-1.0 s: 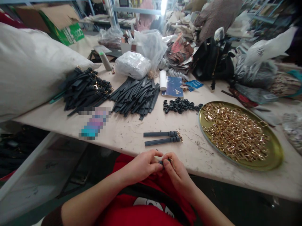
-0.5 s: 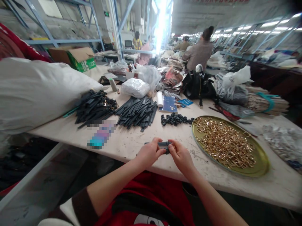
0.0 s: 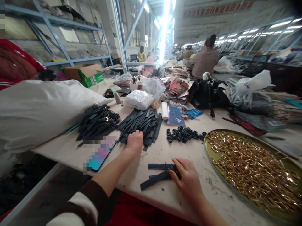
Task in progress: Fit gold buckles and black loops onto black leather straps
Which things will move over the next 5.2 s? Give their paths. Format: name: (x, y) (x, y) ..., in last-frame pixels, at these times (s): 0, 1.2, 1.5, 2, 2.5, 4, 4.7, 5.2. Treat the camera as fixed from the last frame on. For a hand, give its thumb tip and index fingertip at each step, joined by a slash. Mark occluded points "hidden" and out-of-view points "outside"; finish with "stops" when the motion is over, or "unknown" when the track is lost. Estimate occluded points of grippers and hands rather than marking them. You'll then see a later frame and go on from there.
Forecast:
black leather strap: hidden (161, 177) (158, 176) (159, 205) (160, 211) (164, 199) (165, 189) (170, 172)
small black loop: hidden (184, 140) (185, 143) (177, 186) (177, 211) (176, 193) hidden hidden
left hand: (141, 136)/(141, 136) (168, 167)/(170, 161) (164, 162)/(169, 164) (170, 191)/(172, 191) (174, 214)/(176, 214) (173, 196)/(171, 208) (171, 190)/(169, 201) (178, 171)/(176, 181)
right hand: (171, 170)/(172, 160) (183, 142)/(184, 142) (185, 145)/(184, 143) (177, 187)/(178, 189) (175, 212)/(173, 209) (177, 197)/(178, 190) (213, 163)/(210, 163) (217, 148)/(215, 151)

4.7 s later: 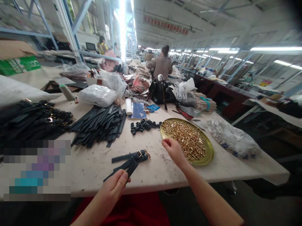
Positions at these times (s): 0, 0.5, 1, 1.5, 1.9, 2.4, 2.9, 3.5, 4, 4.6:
black leather strap: (125, 175) (131, 160) (124, 170) (121, 190) (118, 196) (125, 181) (125, 176) (126, 185) (123, 159) (123, 165)
gold buckle: hidden (166, 132) (137, 164) (135, 186) (138, 173) (131, 177) (131, 171) (130, 182) (127, 152) (128, 163)
small black loop: hidden hidden hidden hidden hidden hidden hidden hidden (146, 130) (134, 157)
left hand: (130, 173)/(130, 184) (136, 156)/(136, 166) (137, 163)/(135, 168) (133, 187)/(135, 189) (125, 187)/(126, 197) (130, 178)/(130, 184) (131, 172)/(130, 177) (136, 184)/(128, 191) (129, 157)/(129, 162) (130, 161)/(131, 166)
right hand: (163, 143)/(161, 144) (167, 134)/(166, 136) (141, 168)/(136, 171) (134, 193)/(136, 194) (139, 174)/(141, 169) (134, 173)/(133, 178) (136, 163)/(136, 170) (134, 183)/(137, 186) (146, 131)/(146, 131) (136, 156)/(137, 158)

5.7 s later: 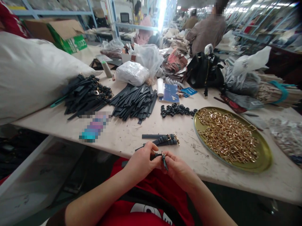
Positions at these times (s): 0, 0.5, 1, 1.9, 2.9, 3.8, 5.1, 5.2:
black leather strap: (155, 156) (155, 148) (155, 150) (158, 178) (150, 137) (155, 135) stops
black leather strap: hidden hidden hidden hidden hidden (162, 165) (156, 141) (153, 136)
gold buckle: (163, 154) (168, 142) (170, 147) hidden hidden hidden hidden hidden
small black loop: (164, 159) (163, 147) (162, 150) (162, 178) hidden hidden hidden hidden
small black loop: hidden hidden hidden hidden hidden hidden (177, 123) (176, 139)
left hand: (161, 157)/(157, 152) (162, 150)/(163, 148) (161, 152)/(163, 150) (162, 186)/(157, 193) (139, 113)/(139, 112) (152, 142)/(155, 137) (151, 127)/(153, 124) (142, 125)/(144, 121)
right hand: (165, 158)/(161, 160) (165, 141)/(168, 141) (164, 145)/(166, 149) (166, 175)/(164, 176) (160, 135)/(157, 131) (162, 163)/(159, 166) (176, 126)/(178, 127) (176, 138)/(175, 141)

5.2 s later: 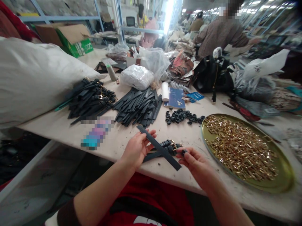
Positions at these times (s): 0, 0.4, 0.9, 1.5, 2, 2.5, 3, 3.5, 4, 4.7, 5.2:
black leather strap: (159, 148) (158, 154) (153, 203) (157, 180) (159, 166) (161, 186) (165, 185) (159, 143) (161, 146) (161, 167) (156, 172)
small black loop: (184, 152) (185, 167) (182, 175) (180, 160) (176, 160) (177, 178) (178, 181) hidden hidden hidden hidden
gold buckle: hidden hidden hidden hidden hidden hidden hidden hidden (210, 126) (179, 170) (174, 171)
left hand: (147, 134)/(149, 131) (150, 152)/(149, 145) (174, 196)/(176, 201) (168, 172)/(175, 169) (170, 160)/(169, 167) (170, 183)/(167, 191) (170, 188)/(174, 172) (164, 142)/(162, 146) (167, 146)/(163, 150) (176, 169)/(172, 168) (169, 173)/(168, 173)
right hand: (185, 152)/(183, 154) (185, 168)/(185, 171) (182, 178)/(184, 171) (183, 156)/(183, 159) (178, 160)/(177, 156) (183, 180)/(181, 181) (178, 186)/(177, 179) (200, 116)/(198, 117) (213, 128)/(213, 130) (181, 172)/(172, 170) (172, 182)/(170, 162)

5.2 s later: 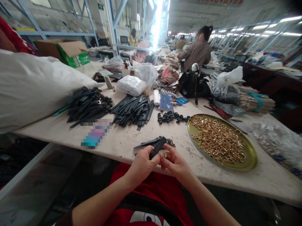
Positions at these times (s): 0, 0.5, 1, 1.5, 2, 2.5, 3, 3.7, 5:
black leather strap: (150, 156) (152, 153) (153, 148) (154, 159) (160, 167) (157, 147) (154, 136) (153, 158) (152, 158)
gold buckle: (163, 153) (163, 146) (157, 147) (157, 157) (163, 163) (159, 146) hidden hidden hidden
small black loop: hidden hidden hidden hidden hidden hidden (177, 120) (162, 156) (159, 155)
left hand: (160, 154)/(159, 157) (157, 151)/(160, 155) (158, 149)/(157, 153) (160, 160)/(157, 164) (165, 170)/(159, 175) (164, 150)/(157, 151) (159, 135)/(158, 140) (160, 158)/(159, 164) (156, 158)/(158, 151)
right hand: (162, 159)/(161, 147) (164, 145)/(164, 145) (162, 144)/(160, 148) (161, 157)/(162, 160) (165, 166)/(165, 165) (162, 152)/(159, 154) (177, 120)/(176, 121) (163, 158)/(163, 153) (162, 153)/(162, 152)

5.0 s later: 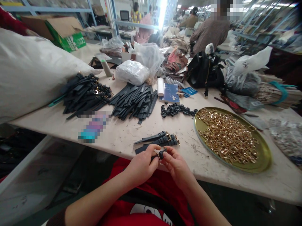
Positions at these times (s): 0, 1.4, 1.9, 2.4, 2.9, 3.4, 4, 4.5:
black leather strap: (153, 158) (158, 175) (161, 179) (161, 153) (148, 132) stops
black leather strap: hidden hidden hidden hidden hidden (156, 141) (150, 171) (148, 145)
gold buckle: hidden (174, 166) hidden hidden hidden hidden (165, 130) (165, 130)
small black loop: (161, 154) (167, 175) (166, 180) hidden hidden hidden hidden hidden
left hand: (157, 158)/(160, 150) (163, 182)/(165, 176) (165, 184)/(169, 183) (164, 153)/(162, 161) (142, 116)/(140, 116) (141, 156)/(140, 159) (159, 152)/(163, 147) (155, 135)/(159, 133)
right hand: (164, 153)/(164, 151) (169, 172)/(174, 173) (168, 181)/(167, 179) (167, 151)/(165, 149) (158, 136)/(156, 130) (171, 132)/(164, 135) (180, 122)/(178, 121) (175, 119)/(175, 117)

